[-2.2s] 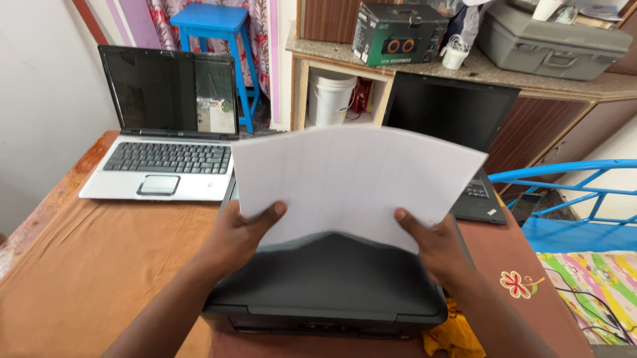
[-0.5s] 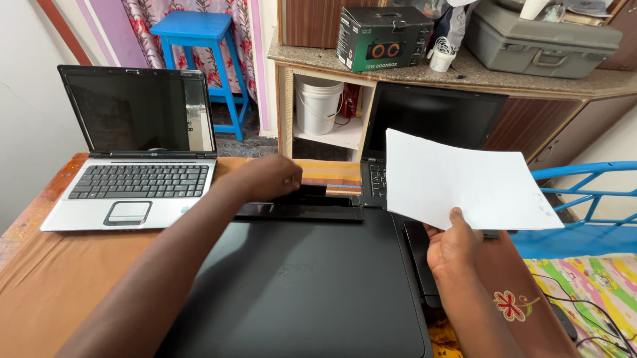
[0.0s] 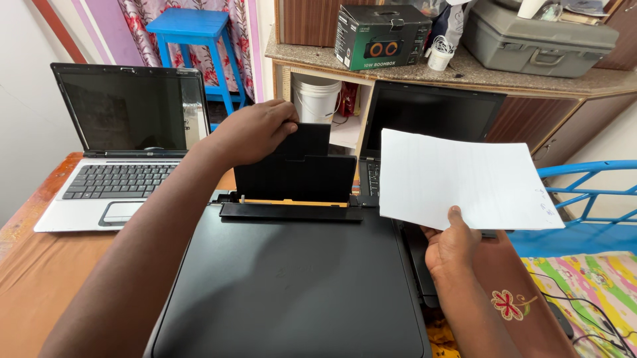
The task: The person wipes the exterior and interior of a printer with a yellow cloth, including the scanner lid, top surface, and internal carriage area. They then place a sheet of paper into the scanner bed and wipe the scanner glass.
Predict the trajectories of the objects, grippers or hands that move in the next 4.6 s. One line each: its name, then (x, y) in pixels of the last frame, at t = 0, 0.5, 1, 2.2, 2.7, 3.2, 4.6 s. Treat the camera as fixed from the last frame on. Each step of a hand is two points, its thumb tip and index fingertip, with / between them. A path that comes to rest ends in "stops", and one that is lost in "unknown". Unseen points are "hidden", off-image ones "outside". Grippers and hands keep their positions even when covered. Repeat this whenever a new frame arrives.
stack of white paper: (461, 183) (458, 184) (456, 183) (386, 79) (304, 108) (292, 134) (293, 156)
black printer paper support: (296, 169) (295, 172) (286, 181) (286, 181) hidden hidden hidden
left hand: (296, 127)/(291, 124) (286, 131)/(291, 114) (250, 199)/(224, 189) (287, 119)/(238, 57) (262, 133)/(247, 113) (252, 155)/(234, 160) (240, 191)/(235, 185)
right hand: (455, 206)/(459, 199) (454, 207)/(461, 200) (452, 208)/(460, 199) (397, 124)/(405, 101) (334, 118)/(347, 105) (328, 144)/(331, 133) (343, 150)/(350, 145)

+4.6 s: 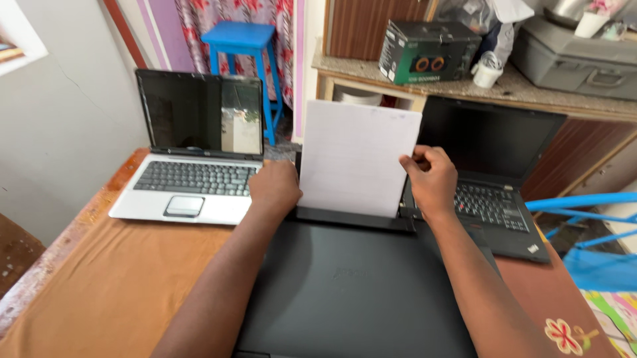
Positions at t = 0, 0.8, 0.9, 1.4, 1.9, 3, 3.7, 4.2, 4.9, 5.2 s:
left hand: (297, 192)/(292, 185) (277, 186)/(273, 181) (272, 188)/(270, 182) (288, 185)/(281, 186) (294, 195)/(284, 195) (338, 191)/(319, 190) (357, 221)/(356, 219) (342, 204)/(363, 201) (362, 204)/(373, 199) (381, 198)/(387, 199)
right hand: (401, 159)/(409, 155) (411, 157)/(416, 144) (410, 158)/(414, 146) (408, 159)/(407, 153) (404, 160)/(405, 154) (425, 159)/(443, 139) (418, 230)/(415, 226) (416, 215)/(410, 209) (511, 249)/(499, 233) outside/(530, 334)

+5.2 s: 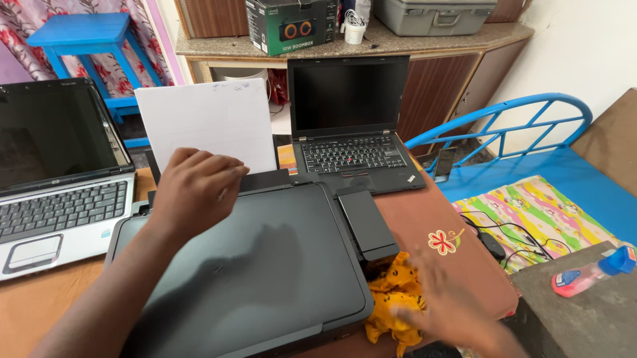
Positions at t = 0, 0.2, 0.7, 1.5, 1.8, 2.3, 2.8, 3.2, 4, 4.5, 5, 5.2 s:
yellow cloth: (396, 303) (392, 298) (379, 230) (336, 194) (358, 218) (343, 204) (350, 204) (321, 176) (306, 201) (332, 277) (248, 261) (252, 260)
black ink tank lid: (366, 222) (366, 222) (366, 222) (366, 222) (366, 222) (366, 222) (366, 222) (366, 222) (366, 222) (366, 222) (364, 219) (387, 209)
left hand: (237, 177)/(244, 176) (244, 181)/(252, 179) (346, 290)/(328, 255) (360, 331)/(326, 268) (360, 329)/(324, 266) (358, 322)/(327, 268) (332, 296)/(330, 268) (359, 320)/(330, 268) (363, 326)/(335, 265) (327, 312)/(318, 265) (250, 296)/(257, 243) (287, 302)/(257, 235)
right hand: (396, 310)/(410, 255) (380, 334)/(391, 281) (385, 249)/(375, 222) (342, 207)/(336, 187) (365, 255)/(355, 237) (346, 217)/(339, 207) (345, 202)/(335, 193) (327, 182)/(319, 170) (311, 236)/(300, 206) (399, 246)/(383, 244) (356, 238)/(374, 204) (394, 205)/(383, 213)

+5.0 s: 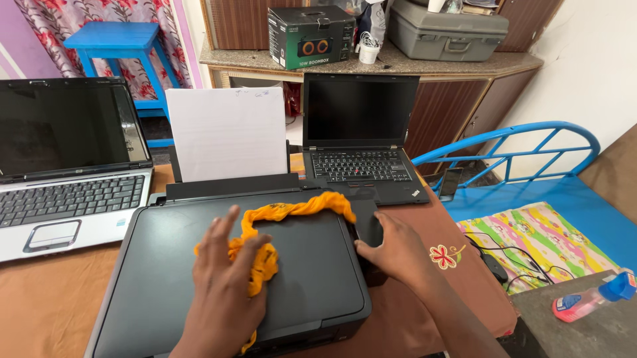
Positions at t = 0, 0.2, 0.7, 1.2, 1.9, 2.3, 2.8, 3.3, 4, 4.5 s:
yellow cloth: (259, 249) (261, 250) (287, 229) (385, 217) (411, 228) (408, 214) (405, 214) (407, 225) (388, 219) (381, 227)
black ink tank lid: (367, 221) (389, 214) (407, 216) (422, 210) (420, 219) (419, 223) (421, 229) (421, 226) (420, 222) (414, 212)
left hand: (255, 287)/(266, 237) (290, 296)/(266, 231) (285, 262)/(299, 192) (382, 238)/(398, 198) (399, 239)/(407, 226) (386, 205)/(392, 198) (410, 230)/(406, 212) (397, 247)/(418, 233) (368, 234)/(384, 222) (372, 241)/(388, 236)
right hand: (359, 243)/(378, 213) (397, 215)/(387, 223) (424, 227)/(402, 222) (425, 226)/(399, 217) (429, 235)/(401, 222) (423, 231)/(401, 219) (422, 232)/(403, 219) (422, 241)/(405, 232) (422, 231)/(398, 224) (424, 232)/(398, 223)

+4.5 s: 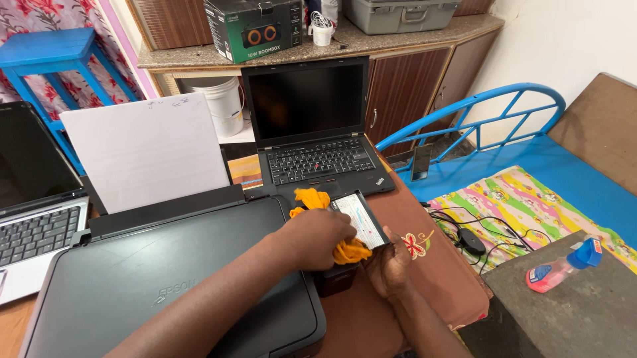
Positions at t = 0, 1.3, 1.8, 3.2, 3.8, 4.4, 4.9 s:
yellow cloth: (338, 234) hidden (396, 357) (326, 218) (351, 233) (352, 217) (361, 253)
black ink tank lid: (360, 220) (351, 223) (321, 239) (295, 267) stops
left hand: (329, 250)/(347, 242) outside/(368, 353) outside/(382, 343) (334, 285)/(319, 254) (335, 284)/(319, 247) (334, 283)/(314, 250) (334, 283)/(316, 253)
right hand: (389, 229)/(362, 223) (377, 220)/(355, 202) (339, 238)/(327, 226) (303, 194)/(308, 197) (354, 217)/(335, 213) (349, 230)/(341, 223) (370, 262)/(361, 251)

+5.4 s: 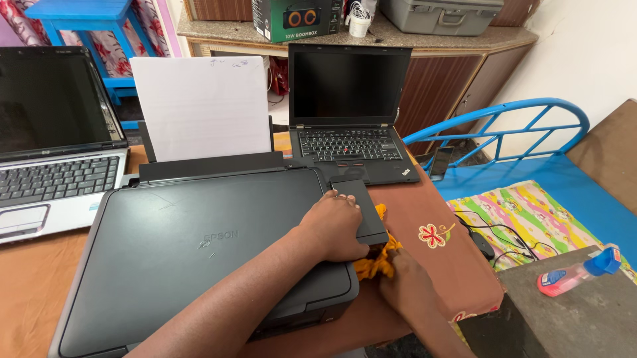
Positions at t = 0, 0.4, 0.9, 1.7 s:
left hand: (362, 250)/(346, 220) (350, 229)/(345, 219) (347, 228)/(347, 212) (345, 232)/(349, 206)
right hand: (388, 274)/(387, 252) (388, 268)/(405, 241) (368, 285)/(367, 269) (361, 275)/(367, 269)

